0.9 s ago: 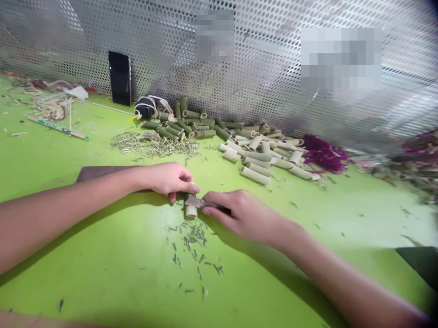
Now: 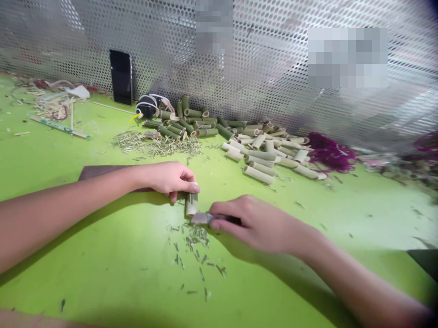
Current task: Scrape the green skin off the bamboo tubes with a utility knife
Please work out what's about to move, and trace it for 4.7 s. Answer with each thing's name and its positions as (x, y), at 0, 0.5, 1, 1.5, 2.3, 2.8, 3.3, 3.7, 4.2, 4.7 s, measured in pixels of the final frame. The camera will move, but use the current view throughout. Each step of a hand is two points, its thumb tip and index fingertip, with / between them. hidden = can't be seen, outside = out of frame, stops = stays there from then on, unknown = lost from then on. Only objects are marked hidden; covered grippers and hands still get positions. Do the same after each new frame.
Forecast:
red utility knife: (223, 220) (215, 203) (217, 204) (218, 203) (224, 210) (217, 206) (219, 204) (227, 232) (215, 202) (227, 207)
left hand: (202, 194)/(189, 195) (206, 196)/(188, 194) (205, 197)/(188, 195) (205, 196)/(187, 194) (206, 197)/(190, 195) (207, 195)/(189, 195) (206, 195)/(190, 195) (199, 190)/(190, 194) (207, 194)/(192, 195) (210, 190)/(193, 194)
right hand: (208, 219)/(215, 230) (205, 202)/(205, 205) (205, 204)/(206, 212) (207, 202)/(208, 207) (209, 208)/(213, 219) (204, 205)/(204, 210) (209, 203)/(210, 209) (212, 233)/(218, 243) (206, 202)/(209, 207) (211, 213)/(219, 221)

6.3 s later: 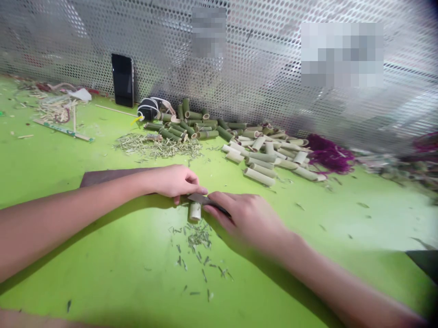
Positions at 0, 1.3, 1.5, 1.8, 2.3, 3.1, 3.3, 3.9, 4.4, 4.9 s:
red utility knife: (216, 206) (219, 208) (231, 225) (217, 207) (226, 216) (214, 208) (213, 208) (220, 219) (217, 216) (213, 207)
left hand: (211, 196)/(191, 197) (202, 195)/(191, 198) (201, 193)/(193, 197) (202, 196)/(191, 197) (199, 193)/(191, 196) (203, 198)/(190, 197) (202, 198)/(189, 198) (205, 200)/(192, 196) (203, 200)/(192, 197) (207, 199)/(192, 196)
right hand: (207, 206)/(206, 208) (206, 209)/(211, 218) (214, 227)/(223, 238) (205, 208)/(207, 212) (211, 216)/(216, 227) (203, 208)/(205, 213) (202, 207)/(207, 212) (207, 221)/(212, 230) (203, 219)/(210, 231) (204, 207)/(202, 209)

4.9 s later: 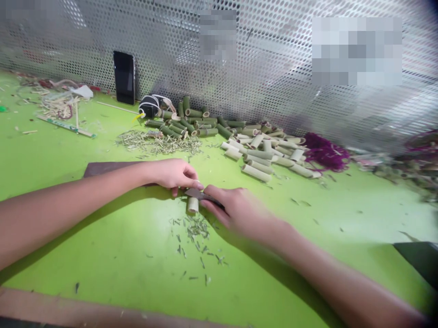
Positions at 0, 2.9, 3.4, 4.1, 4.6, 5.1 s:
red utility knife: (213, 201) (235, 201) (235, 201) (235, 201) (224, 197) (230, 196)
left hand: (207, 194)/(192, 191) (195, 189)/(186, 188) (197, 189)/(187, 188) (198, 191)/(189, 189) (205, 191)/(192, 189) (204, 189)/(191, 189)

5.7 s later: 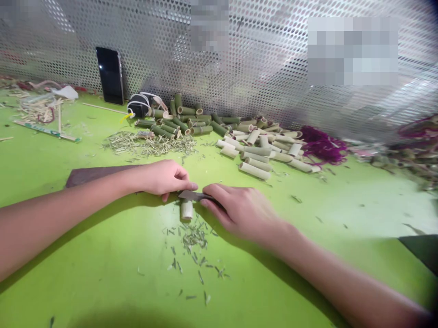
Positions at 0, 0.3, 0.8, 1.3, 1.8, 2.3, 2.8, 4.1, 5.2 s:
partly scraped bamboo tube: (186, 207) (184, 206) (185, 201) (194, 198) stops
red utility knife: (209, 200) (211, 196) (210, 195) (215, 190) (213, 191) (216, 197) (215, 195) (215, 192) (215, 191)
left hand: (201, 192)/(180, 194) (197, 191)/(183, 195) (188, 217)/(195, 177) (203, 219)/(202, 176) (204, 218)/(202, 184) (204, 217)/(202, 191) (200, 216)/(194, 192) (204, 219)/(201, 184) (199, 215)/(203, 182)
right hand: (203, 199)/(207, 202) (204, 196)/(209, 199) (204, 197)/(205, 201) (210, 189)/(210, 194) (207, 192)/(208, 195) (209, 199)/(210, 203) (206, 197)/(207, 200) (207, 193)/(206, 195) (207, 192)/(207, 196)

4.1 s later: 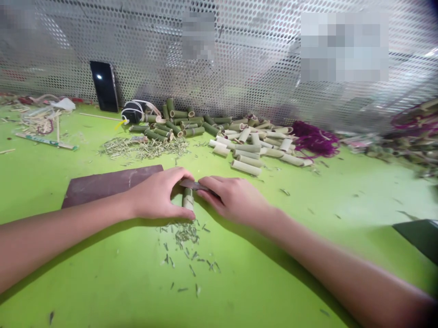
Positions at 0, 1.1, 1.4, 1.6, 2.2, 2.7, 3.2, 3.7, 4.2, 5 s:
red utility knife: (207, 190) (208, 190) (210, 195) (215, 203) (208, 192) (209, 193) (219, 202) (209, 193) stops
left hand: (196, 217)/(194, 184) (192, 213)/(195, 181) (194, 213)/(191, 192) (195, 214)/(194, 191) (197, 217)/(195, 187) (196, 215)/(190, 192) (196, 213)/(196, 187) (198, 216)/(193, 188) (200, 215)/(191, 191) (197, 215)/(193, 188)
right hand: (199, 192)/(200, 194) (199, 191)/(201, 195) (199, 197)/(202, 202) (202, 204)/(206, 212) (198, 193)/(204, 198) (199, 195)/(204, 200) (204, 203)/(210, 211) (199, 193)/(204, 197) (199, 196)/(203, 201) (200, 193)/(204, 196)

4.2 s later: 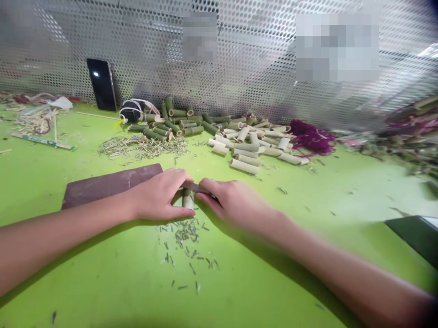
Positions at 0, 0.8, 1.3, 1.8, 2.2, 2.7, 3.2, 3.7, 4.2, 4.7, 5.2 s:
red utility knife: (207, 192) (209, 191) (209, 191) (209, 193) (214, 196) (209, 194) (213, 204) (207, 193) (209, 195) (213, 190) (209, 192)
left hand: (200, 214)/(191, 190) (197, 214)/(193, 187) (200, 216)/(195, 184) (200, 217)/(194, 190) (198, 215)/(195, 186) (199, 218)/(196, 189) (197, 213)/(186, 195) (197, 215)/(193, 184) (197, 216)/(190, 193) (195, 217)/(196, 180) (199, 218)/(195, 188)
right hand: (199, 195)/(203, 200) (200, 192)/(203, 195) (200, 193)/(200, 195) (199, 196)/(199, 198) (205, 200)/(209, 204) (200, 194)/(203, 198) (200, 205)/(209, 212) (198, 193)/(202, 198) (198, 198)/(204, 204) (204, 192)/(208, 198) (200, 193)/(199, 196)

